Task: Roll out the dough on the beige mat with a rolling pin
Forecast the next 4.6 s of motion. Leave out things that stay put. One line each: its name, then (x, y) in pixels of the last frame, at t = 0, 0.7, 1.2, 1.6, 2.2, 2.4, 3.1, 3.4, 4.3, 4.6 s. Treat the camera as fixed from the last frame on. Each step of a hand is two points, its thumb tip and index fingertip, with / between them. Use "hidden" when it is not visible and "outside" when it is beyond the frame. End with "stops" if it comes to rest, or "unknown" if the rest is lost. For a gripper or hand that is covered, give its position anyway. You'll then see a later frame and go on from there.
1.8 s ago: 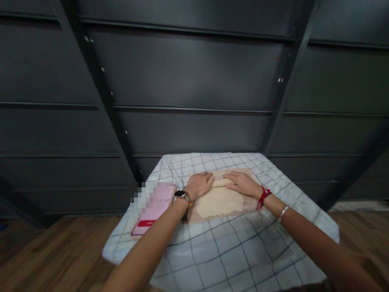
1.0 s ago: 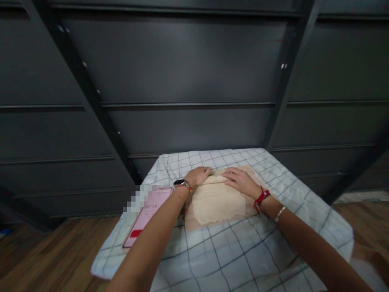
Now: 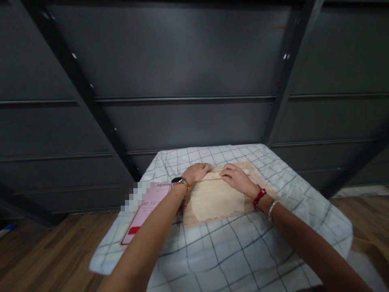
right hand: (222, 177)/(218, 178) (222, 176)/(218, 175) (219, 180)/(221, 185) (226, 179)/(218, 182) (222, 177)/(219, 178) (220, 178)/(221, 181) stops

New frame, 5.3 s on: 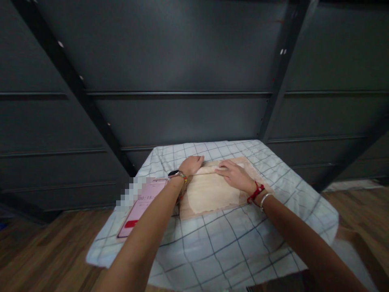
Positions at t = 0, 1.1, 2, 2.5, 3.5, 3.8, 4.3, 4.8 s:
wooden rolling pin: (211, 170) (211, 170) (213, 179) (212, 173) (212, 169) stops
left hand: (204, 158)/(202, 164) (204, 158)/(201, 165) (206, 172)/(210, 165) (206, 167)/(209, 161) (207, 164)/(203, 152) (204, 158)/(201, 147) (206, 158)/(202, 150) (207, 163)/(204, 156)
right hand: (224, 174)/(214, 174) (222, 176)/(215, 175) (225, 178)/(226, 175) (224, 172)/(217, 167) (218, 167)/(216, 157) (217, 162)/(215, 155) (218, 156)/(214, 149) (218, 164)/(217, 156)

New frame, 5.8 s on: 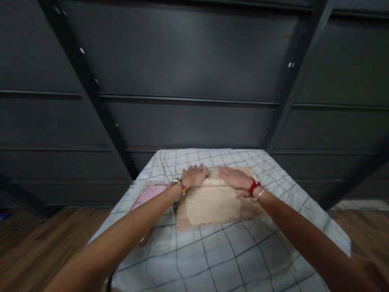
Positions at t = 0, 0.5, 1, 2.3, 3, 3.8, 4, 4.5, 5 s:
wooden rolling pin: (213, 182) (213, 183) (211, 190) (219, 205) (215, 212) (217, 203) (215, 219) (216, 207) (213, 210)
right hand: (219, 180)/(218, 172) (218, 180)/(215, 170) (219, 186)/(215, 179) (235, 205)/(227, 193) (235, 205)/(226, 195) (233, 206)/(226, 198) (234, 209)/(226, 201) (235, 215)/(229, 208) (238, 216)/(227, 208)

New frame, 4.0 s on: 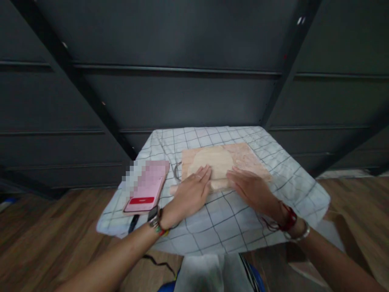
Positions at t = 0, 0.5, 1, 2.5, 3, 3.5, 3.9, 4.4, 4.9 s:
wooden rolling pin: (215, 185) (215, 175) (212, 178) (214, 182) (216, 175) (216, 172) (213, 179) (206, 175) (207, 171)
left hand: (211, 173)/(211, 162) (208, 170)/(207, 162) (207, 175)/(206, 165) (211, 176)/(210, 167) (212, 171)/(210, 166) (206, 152)/(205, 153) (205, 170)/(207, 163) (200, 165)/(203, 157) (199, 160)/(203, 154)
right hand: (231, 176)/(224, 170) (233, 181)/(227, 176) (235, 181)/(226, 176) (242, 181)/(233, 175) (244, 179)/(235, 174) (237, 165)/(232, 167) (227, 179)/(225, 173) (220, 175)/(216, 177) (223, 184)/(218, 177)

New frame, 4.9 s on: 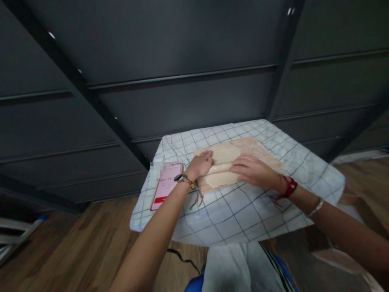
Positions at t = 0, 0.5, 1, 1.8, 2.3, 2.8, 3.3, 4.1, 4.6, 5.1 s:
right hand: (237, 177)/(231, 171) (233, 182)/(232, 185) (232, 186)/(232, 189) (239, 184)/(239, 185) (241, 184)/(242, 187) (250, 185)/(251, 188) (244, 180)/(246, 184) (240, 179)/(242, 183) (244, 178)/(245, 184) (221, 154)/(221, 152)

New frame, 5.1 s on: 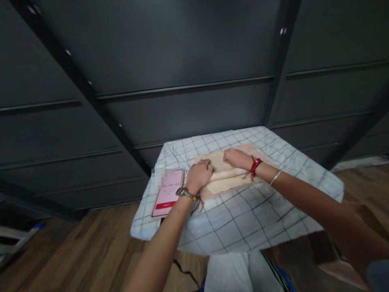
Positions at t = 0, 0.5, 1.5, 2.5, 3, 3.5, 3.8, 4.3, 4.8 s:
wooden rolling pin: (223, 174) (222, 171) (224, 159) (222, 162) (223, 163) (224, 157) (224, 163) (224, 158) (223, 158)
left hand: (209, 165)/(210, 165) (208, 162)/(209, 164) (213, 149)/(216, 146) (214, 153)/(215, 147) (213, 154)/(214, 149) (214, 148)/(213, 145) (213, 156)/(215, 154) (214, 151)/(215, 149) (216, 152)/(215, 149)
right hand: (221, 161)/(221, 158) (227, 156)/(225, 159) (227, 157)/(230, 159) (228, 161)/(226, 158) (229, 160)/(226, 157) (230, 147)/(229, 150) (230, 159)/(229, 158) (227, 152)/(228, 153) (229, 153)/(227, 154)

